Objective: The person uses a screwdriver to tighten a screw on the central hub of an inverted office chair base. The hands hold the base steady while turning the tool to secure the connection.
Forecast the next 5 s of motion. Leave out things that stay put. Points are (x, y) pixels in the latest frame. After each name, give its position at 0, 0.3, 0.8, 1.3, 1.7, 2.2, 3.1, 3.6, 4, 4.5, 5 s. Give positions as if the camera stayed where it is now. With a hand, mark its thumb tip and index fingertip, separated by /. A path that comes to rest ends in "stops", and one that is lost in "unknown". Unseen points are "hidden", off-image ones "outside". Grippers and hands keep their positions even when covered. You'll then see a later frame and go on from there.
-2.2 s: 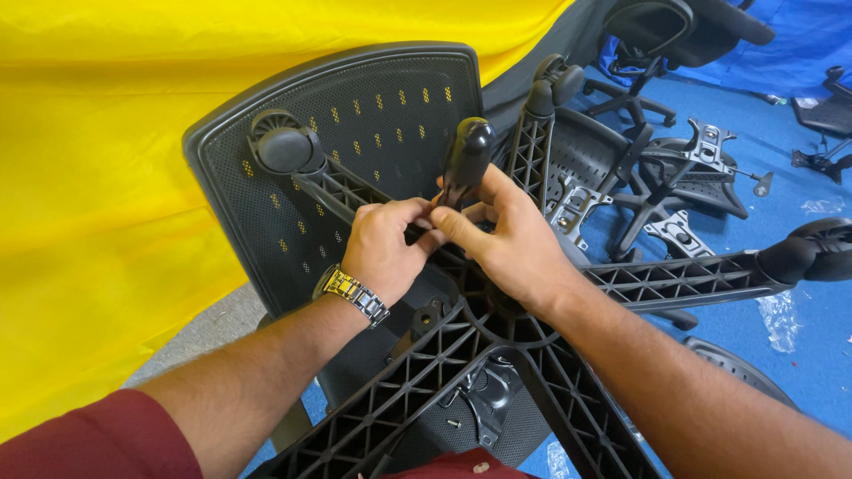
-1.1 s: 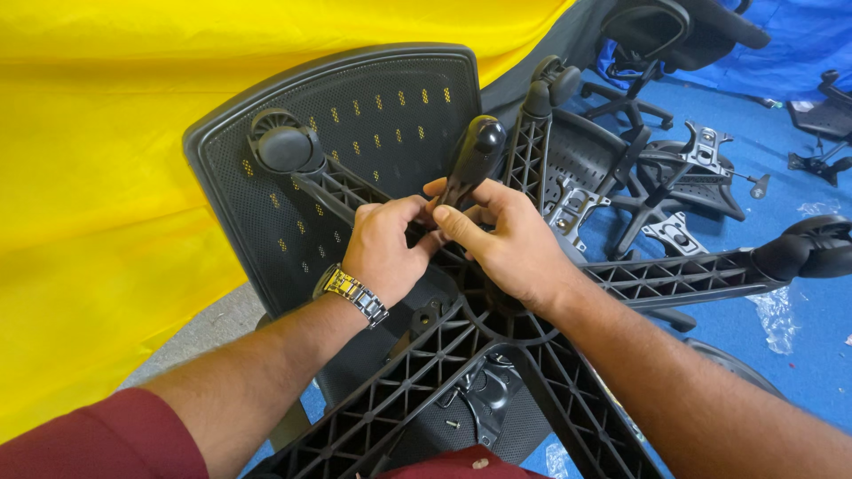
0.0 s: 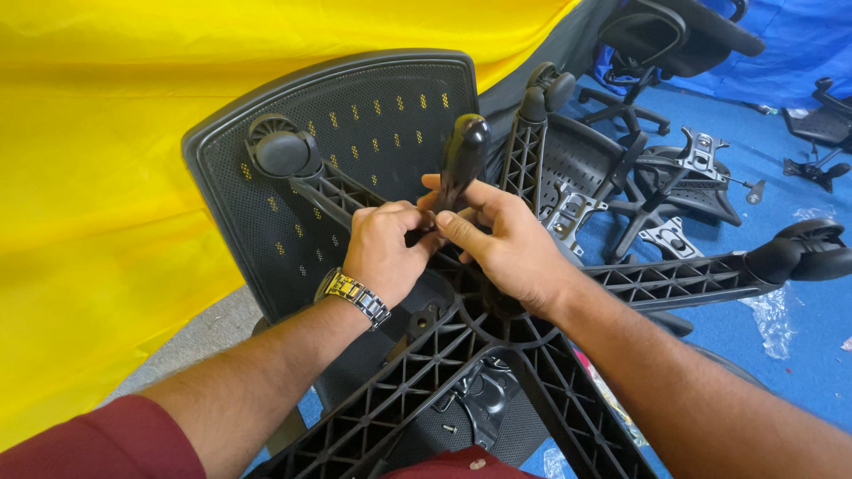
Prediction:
black-handled screwdriver: (458, 169) (463, 164) (478, 163) (457, 161) (451, 149) (466, 151) (451, 158) (454, 153) (467, 152) (469, 157) (463, 158)
right hand: (436, 221)/(425, 186) (427, 219)/(436, 194) (432, 212)/(449, 188) (429, 213)/(460, 202) (437, 210)/(441, 193) (442, 210)/(440, 189) (437, 214)/(446, 201) (440, 210)/(442, 190) (434, 208)/(458, 201) (432, 212)/(450, 191) (432, 213)/(457, 205)

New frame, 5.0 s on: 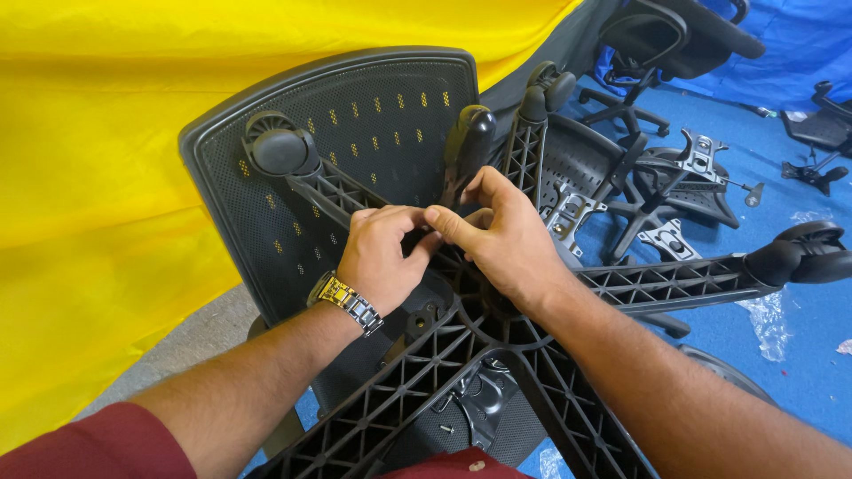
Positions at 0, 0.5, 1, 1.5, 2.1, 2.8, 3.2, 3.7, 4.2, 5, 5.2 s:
black-handled screwdriver: (463, 160) (463, 153) (456, 154) (456, 154) (456, 156) (445, 158) (444, 162) (441, 165) (457, 164) (452, 163) (458, 169)
right hand: (432, 214)/(457, 207) (433, 211)/(460, 204) (432, 214)/(448, 205) (433, 214)/(450, 202) (434, 213)/(450, 207) (440, 224)/(440, 183) (430, 223)/(449, 206) (432, 224)/(449, 204) (431, 219)/(450, 203) (435, 222)/(430, 192) (430, 227)/(437, 190)

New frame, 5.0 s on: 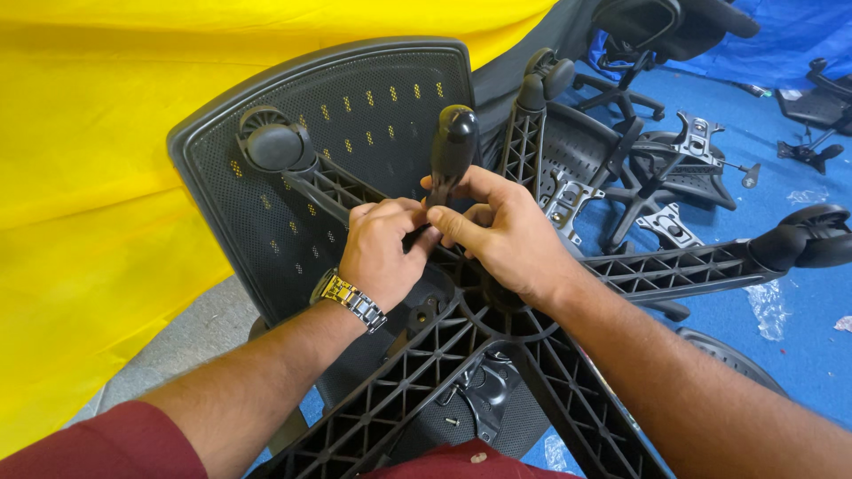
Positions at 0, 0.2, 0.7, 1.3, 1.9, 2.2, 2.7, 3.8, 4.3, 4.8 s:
black-handled screwdriver: (449, 160) (454, 166) (452, 164) (459, 174) (457, 175) (459, 178) (459, 171) (462, 169) (467, 171) (466, 163)
right hand: (432, 219)/(426, 190) (427, 224)/(434, 187) (444, 217)/(428, 189) (429, 223)/(427, 194) (432, 222)/(427, 198) (431, 226)/(427, 193) (428, 225)/(431, 188) (439, 220)/(433, 186) (427, 221)/(426, 185) (430, 216)/(441, 178)

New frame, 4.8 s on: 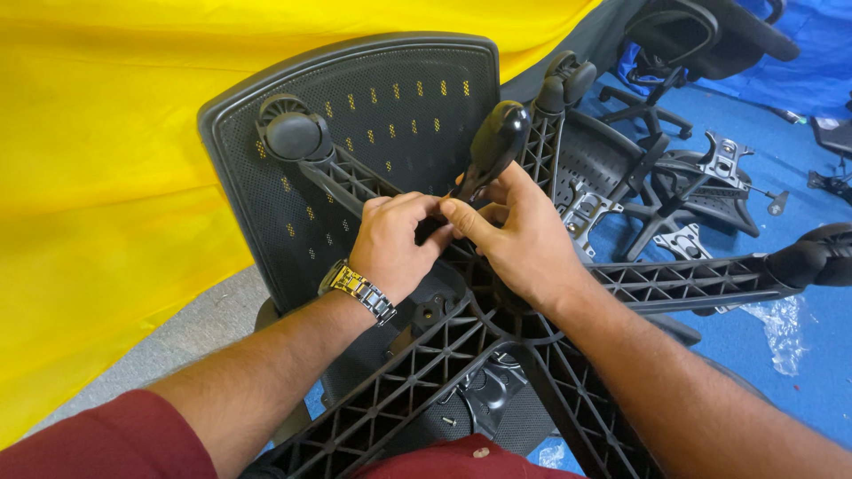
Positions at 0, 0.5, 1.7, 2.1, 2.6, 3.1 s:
black-handled screwdriver: (487, 156) (512, 136) (466, 151) (466, 149) (463, 153) (457, 155)
left hand: (455, 227)/(447, 210) (445, 228)/(440, 219) (408, 206)/(412, 191) (407, 202)/(410, 190) (410, 203)/(409, 190) (415, 203)/(410, 188)
right hand: (447, 207)/(460, 169) (467, 184)/(473, 166) (434, 182)/(428, 161) (436, 183)/(426, 155) (421, 192)/(422, 168) (423, 194)/(435, 170)

